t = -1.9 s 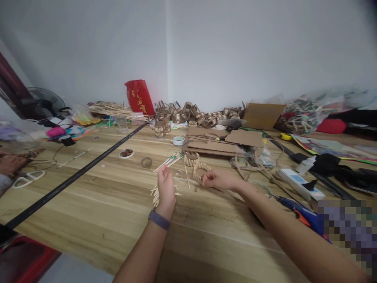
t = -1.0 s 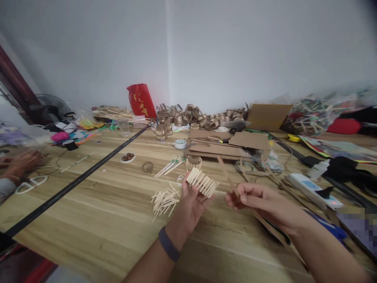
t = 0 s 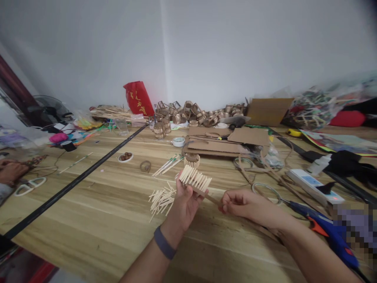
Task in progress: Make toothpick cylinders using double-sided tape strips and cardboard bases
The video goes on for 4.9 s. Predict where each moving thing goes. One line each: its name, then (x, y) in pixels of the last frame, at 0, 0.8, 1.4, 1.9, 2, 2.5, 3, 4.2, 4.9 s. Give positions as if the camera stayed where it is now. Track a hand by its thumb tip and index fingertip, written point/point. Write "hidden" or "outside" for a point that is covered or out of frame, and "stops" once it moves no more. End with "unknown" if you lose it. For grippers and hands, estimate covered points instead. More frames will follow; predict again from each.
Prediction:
toothpick cylinder with cardboard base: (195, 180) (196, 181) (198, 184) (200, 186) (200, 186) (196, 183) (199, 187) (204, 183) (199, 183)
left hand: (191, 185)/(186, 172) (191, 183)/(187, 171) (188, 180)/(198, 179) (186, 180)/(203, 181) (186, 180)/(203, 181) (183, 178)/(192, 176) (185, 180)/(197, 178) (193, 182)/(191, 174) (205, 197)/(186, 170)
right hand: (220, 209)/(227, 214) (220, 212)/(228, 214) (219, 208)/(224, 213) (216, 202)/(223, 210) (215, 200)/(222, 208) (219, 206)/(225, 214) (219, 204)/(224, 211) (213, 198)/(219, 204) (214, 194)/(207, 205)

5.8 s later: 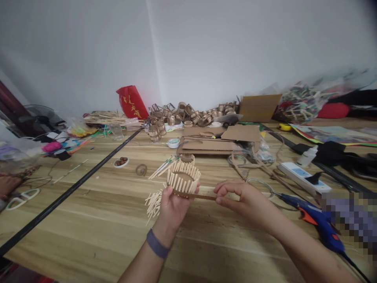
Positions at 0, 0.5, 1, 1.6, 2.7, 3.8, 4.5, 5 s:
toothpick cylinder with cardboard base: (183, 179) (190, 185) (193, 190) (197, 184) (189, 182) (178, 176) (187, 192) (185, 193)
narrow cardboard strip: (199, 197) (201, 200) (199, 208) (197, 196) (183, 196) (191, 198) (190, 214) (188, 216)
left hand: (174, 183)/(182, 171) (176, 188)/(193, 177) (177, 188)/(194, 184) unknown
right hand: (214, 198)/(219, 205) (212, 195)/(214, 200) (212, 196)/(213, 202) (211, 196)/(214, 203) (207, 195)/(199, 201) (211, 201)/(213, 206) (213, 199)/(209, 205) (209, 200)/(208, 206)

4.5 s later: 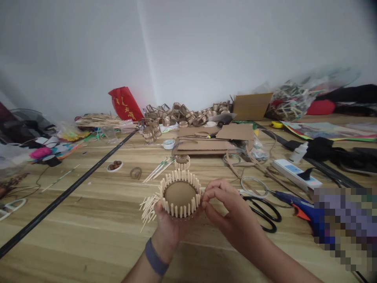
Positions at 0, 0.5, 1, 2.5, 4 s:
toothpick cylinder with cardboard base: (180, 195) (179, 196) (179, 199) (191, 187) (198, 193)
narrow cardboard strip: (184, 219) (182, 221) (183, 224) (195, 201) (198, 209)
left hand: (161, 199)/(181, 186) (159, 202)/(179, 187) (178, 197)/(193, 193) (180, 196)/(188, 176) (208, 214)/(185, 178)
right hand: (207, 201)/(203, 208) (203, 202)/(202, 208) (198, 206)/(209, 211) (208, 186)/(205, 188) (207, 203)/(206, 205)

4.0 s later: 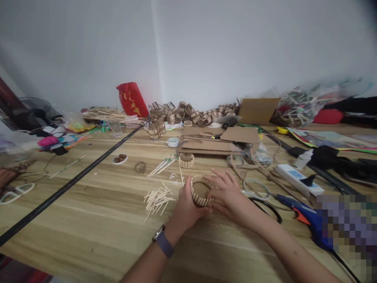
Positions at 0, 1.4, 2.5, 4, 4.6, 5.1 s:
toothpick cylinder with cardboard base: (201, 191) (214, 164) stops
toothpick cylinder with cardboard base: (186, 160) (192, 171) (206, 198) stops
long cardboard strip: hidden hidden hidden (263, 247) (234, 237) (234, 237)
roll of double-sided tape: (256, 189) (256, 189) (256, 189) (256, 189) (236, 172) (218, 196)
left hand: (211, 211)/(189, 175) (197, 203)/(185, 187) (187, 192)/(191, 185) (211, 229)/(214, 231) (220, 221)/(221, 222) (215, 207)/(216, 208)
right hand: (210, 200)/(209, 202) (203, 175)/(205, 178) (239, 165)/(232, 162) (255, 190)/(254, 196) (237, 172)/(234, 177) (223, 201)/(220, 198)

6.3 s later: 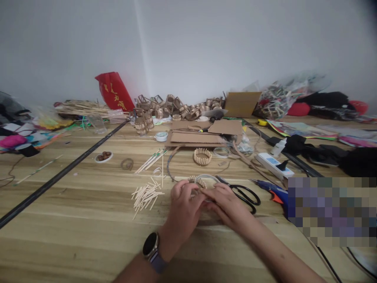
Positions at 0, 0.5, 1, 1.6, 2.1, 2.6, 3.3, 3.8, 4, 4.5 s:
toothpick cylinder with cardboard base: (196, 184) (196, 184) (194, 176) stops
long cardboard strip: (214, 222) (214, 222) (214, 222) (214, 222) (213, 225) (207, 226) (214, 228) (235, 223) (232, 224) (227, 222)
roll of double-sided tape: (204, 185) (223, 176) (215, 182) (222, 181) (260, 262) (238, 246) (239, 239) (257, 187) (262, 189) (262, 211)
left hand: (202, 199)/(208, 196) (207, 215)/(204, 217) (195, 192)/(194, 187) (185, 184)/(187, 185) (195, 228)/(195, 225) (188, 223)/(192, 223) (203, 249)/(209, 253) (215, 244)/(222, 235) (200, 228)/(204, 225) (197, 227)/(202, 226)
right hand: (209, 203)/(199, 189) (222, 185)/(218, 176) (213, 196)/(208, 197) (221, 185)/(218, 187) (227, 219)/(226, 220) (218, 217)/(217, 216) (217, 196)/(219, 200) (243, 155)/(245, 161) (248, 160)/(250, 168) unknown

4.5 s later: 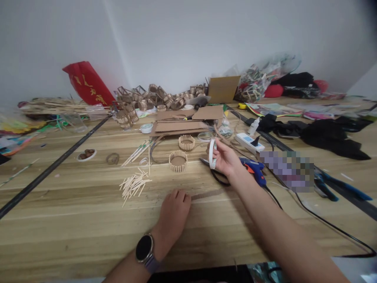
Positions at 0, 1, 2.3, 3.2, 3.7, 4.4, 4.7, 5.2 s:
long cardboard strip: (207, 194) (196, 201) (176, 216) stops
roll of double-sided tape: (220, 171) (220, 212) (196, 228) stops
left hand: (183, 204)/(188, 202) (193, 225)/(192, 208) (186, 247)/(182, 225) (186, 249)/(182, 227) (173, 243)/(174, 235) (166, 216)/(172, 222) (167, 216)/(172, 223) (168, 218)/(172, 223)

